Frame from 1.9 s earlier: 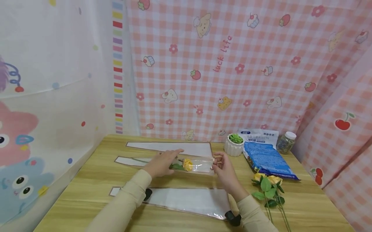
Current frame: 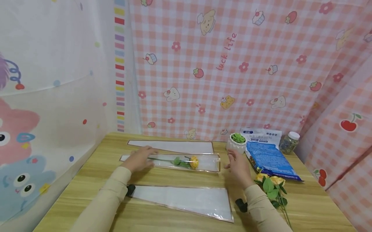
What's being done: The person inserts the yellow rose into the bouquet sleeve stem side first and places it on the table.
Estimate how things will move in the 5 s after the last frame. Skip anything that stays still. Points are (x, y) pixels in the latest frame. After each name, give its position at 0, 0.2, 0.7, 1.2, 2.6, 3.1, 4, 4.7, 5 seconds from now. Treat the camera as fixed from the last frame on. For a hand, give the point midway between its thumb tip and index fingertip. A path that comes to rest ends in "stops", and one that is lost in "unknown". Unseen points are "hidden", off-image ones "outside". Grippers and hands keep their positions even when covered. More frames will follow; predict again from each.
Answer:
clear tapered bouquet sleeve: (170, 162) (170, 162) (171, 162) (171, 163) (169, 161) (170, 154) (179, 147) stops
yellow rose: (180, 162) (180, 162) (181, 162) (180, 163) (184, 163) (182, 156) (189, 149) stops
clear tapered bouquet sleeve: (177, 147) (177, 147) (177, 147) (177, 147) (186, 128) (196, 180) (191, 179) (186, 165) (182, 163)
left hand: (158, 156) (157, 156) (156, 159) (156, 160) (178, 169) (181, 161) (188, 150) (171, 162) (167, 157)
right hand: (225, 151) (228, 154) (223, 154) (209, 150) (212, 141) (234, 176) (229, 176) (233, 161) (226, 163)

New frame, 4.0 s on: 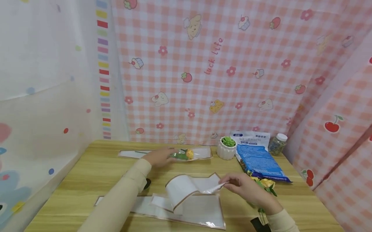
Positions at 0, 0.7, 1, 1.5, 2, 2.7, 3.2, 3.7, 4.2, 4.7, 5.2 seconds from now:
clear tapered bouquet sleeve: (181, 186) (176, 172) (172, 170) (171, 175) (169, 179) (167, 181) (166, 183) (162, 183) stops
left hand: (179, 155) (160, 169) (156, 165) (140, 167) (136, 171) (188, 178) (189, 177) (187, 178) (181, 181) (188, 179) (183, 175)
right hand: (219, 181) (224, 167) (216, 169) (213, 168) (209, 170) (201, 177) (201, 177) (198, 181) (198, 178) (200, 175) (203, 174)

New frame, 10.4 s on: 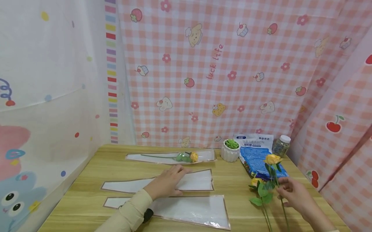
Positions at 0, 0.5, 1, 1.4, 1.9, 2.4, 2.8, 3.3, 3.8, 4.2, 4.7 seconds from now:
yellow rose: (277, 182) (279, 176) (284, 168) (285, 164) (287, 162) (288, 160) (291, 160) (286, 160) (282, 158) (278, 158) (275, 159)
right hand: (272, 181) (273, 175) (277, 166) (278, 162) (281, 160) (280, 158) (282, 159) (278, 157) (274, 156) (270, 157) (267, 156)

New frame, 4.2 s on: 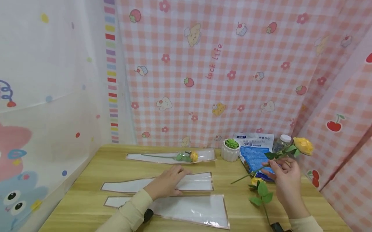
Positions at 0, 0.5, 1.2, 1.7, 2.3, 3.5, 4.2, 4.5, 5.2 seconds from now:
yellow rose: (277, 158) (274, 158) (269, 158) (259, 155) (256, 154) (250, 156) (240, 160) (238, 162) (230, 165)
left hand: (187, 180) (186, 180) (186, 179) (185, 179) (186, 177) (189, 176) stops
right hand: (270, 156) (266, 156) (260, 155) (253, 153) (249, 152) (244, 155) (235, 160) (234, 161) (227, 162)

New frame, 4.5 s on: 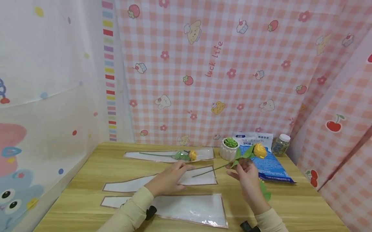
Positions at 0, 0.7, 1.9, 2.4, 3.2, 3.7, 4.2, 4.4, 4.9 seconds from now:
yellow rose: (237, 161) (229, 164) (226, 163) (221, 165) (221, 165) (218, 163) (217, 162) (218, 164) (217, 166)
left hand: (191, 174) (190, 173) (191, 168) (188, 168) (187, 167) (184, 165) (183, 164) (184, 164) (185, 167)
right hand: (232, 160) (226, 162) (227, 161) (219, 166) (215, 169) (216, 170) (234, 166) (238, 162) (237, 161)

